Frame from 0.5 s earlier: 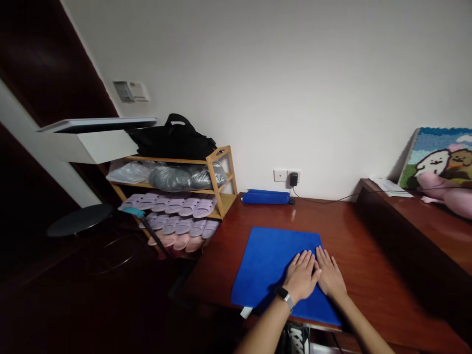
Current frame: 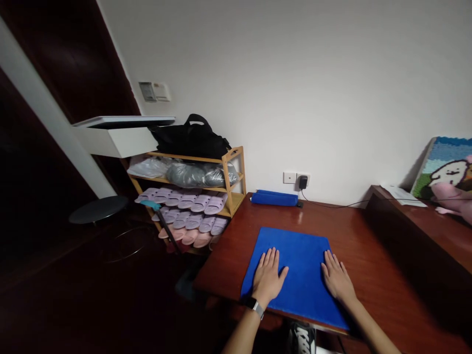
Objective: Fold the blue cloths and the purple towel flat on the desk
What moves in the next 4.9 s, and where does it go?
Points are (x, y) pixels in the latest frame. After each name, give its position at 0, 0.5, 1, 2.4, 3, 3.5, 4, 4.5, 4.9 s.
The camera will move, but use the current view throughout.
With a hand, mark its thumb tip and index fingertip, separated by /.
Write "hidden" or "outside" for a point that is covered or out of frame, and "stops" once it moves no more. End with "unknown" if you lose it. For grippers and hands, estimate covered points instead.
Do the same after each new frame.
blue cloth with white tag: (294, 272) (294, 272) (294, 272) (294, 272) (294, 272) (294, 272) (294, 272) (293, 272) (321, 269)
left hand: (287, 268)/(279, 251) (284, 269)/(278, 251) (283, 265)/(280, 248) (302, 246)/(296, 234) (270, 240)/(263, 230) (288, 243)/(283, 231) (276, 257)/(271, 244) (231, 251)/(228, 240) (231, 251)/(228, 240)
right hand: (323, 267)/(326, 254) (324, 279)/(328, 264) (324, 279)/(328, 264) unknown

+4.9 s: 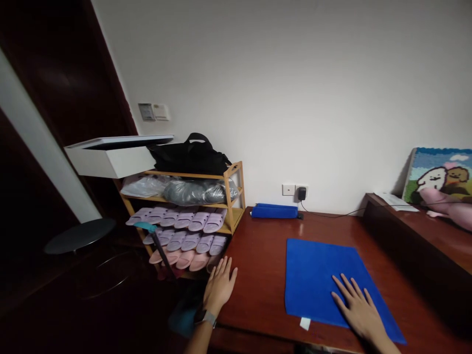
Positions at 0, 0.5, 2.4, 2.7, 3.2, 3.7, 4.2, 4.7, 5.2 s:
blue cloth with white tag: (330, 282) (348, 254) (345, 233) stops
blue cloth with white tag: (274, 211) (274, 211) (274, 211) (274, 216) (268, 260) (269, 269) (267, 267) (291, 290) (298, 296)
left hand: (236, 270)/(232, 258) (235, 269)/(230, 256) (238, 274)/(232, 259) (238, 277)/(232, 259) (235, 273)/(233, 261) (235, 275)/(240, 266) (274, 283)/(276, 274) (295, 302)/(291, 290) (274, 262)/(276, 265)
right hand: (332, 296)/(334, 276) (341, 264)/(339, 252) unknown

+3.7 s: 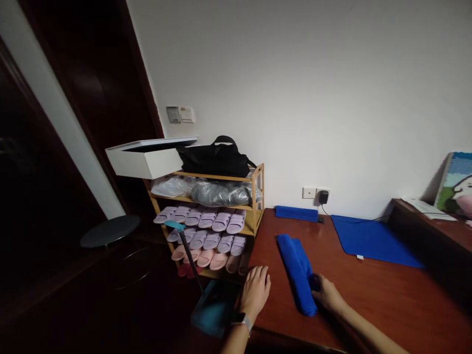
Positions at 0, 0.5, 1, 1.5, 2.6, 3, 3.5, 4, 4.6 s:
blue cloth with white tag: (296, 271) (303, 270) (328, 295) (333, 301) (352, 317) (348, 348) (390, 316) (424, 335) (383, 253)
left hand: (267, 276)/(270, 267) (313, 287)/(310, 277) (335, 308)/(326, 295) (306, 265)/(307, 269) (329, 270)/(322, 263) (324, 274)/(318, 264) (252, 246)/(249, 227) (244, 267)/(237, 264) (258, 213)/(257, 213)
right hand: (313, 291)/(309, 274) (314, 296)/(310, 278) (349, 318)/(338, 297) (361, 299)/(351, 289) (332, 264)/(321, 251) (334, 270)/(327, 267) outside outside outside

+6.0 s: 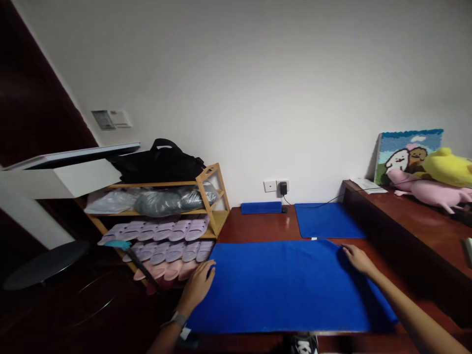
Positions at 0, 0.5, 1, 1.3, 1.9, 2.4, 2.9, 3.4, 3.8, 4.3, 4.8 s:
left hand: (213, 267)/(217, 263) (228, 257)/(227, 247) (232, 252)/(229, 243) stops
right hand: (344, 247)/(340, 246) (337, 250)/(337, 241) (340, 252)/(341, 242) (340, 253)/(341, 243) (274, 254)/(277, 243) (351, 254)/(352, 243) (328, 247)/(331, 238) (294, 256)/(297, 243) (347, 254)/(346, 242) (283, 250)/(285, 238) (346, 252)/(349, 243)

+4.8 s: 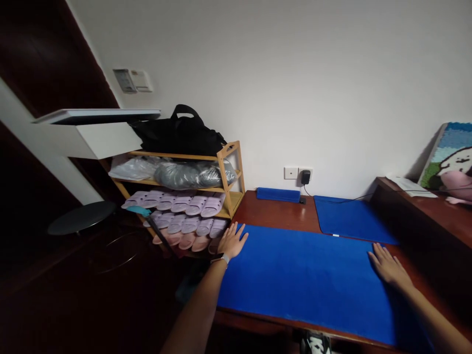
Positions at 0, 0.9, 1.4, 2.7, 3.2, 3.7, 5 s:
blue cloth with white tag: (310, 276) (310, 276) (310, 276) (310, 276) (307, 275) (305, 271) (261, 278)
left hand: (247, 234)/(244, 224) (243, 264)/(244, 248) (243, 265)/(244, 248) (294, 270)/(295, 262) outside/(436, 347) (401, 323)/(395, 308) (194, 308)/(197, 311)
right hand: (371, 255)/(373, 245) (324, 278)/(328, 260) (377, 290)/(372, 266) (382, 253)/(377, 244) (384, 245)/(378, 243) (369, 228)/(365, 228) (231, 232)/(230, 230)

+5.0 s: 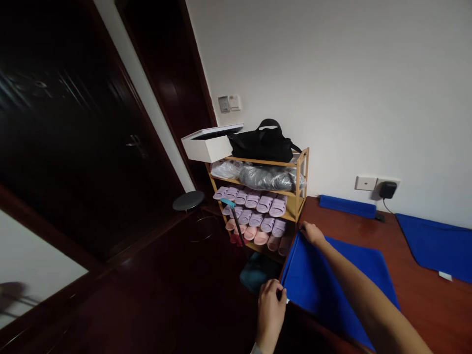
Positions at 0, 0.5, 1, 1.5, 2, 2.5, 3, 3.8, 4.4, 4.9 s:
blue cloth with white tag: (336, 285) (353, 287) (428, 318) outside outside outside outside outside (378, 290) (382, 295)
left hand: (282, 290)/(285, 293) (286, 273)/(287, 277) (369, 299)/(367, 289) outside outside/(406, 335) (470, 337)/(429, 308) outside/(433, 282) (417, 299)/(408, 293) (323, 291)/(325, 292) (370, 277)/(368, 266)
right hand: (302, 231)/(299, 228) (347, 226)/(341, 224) outside unknown

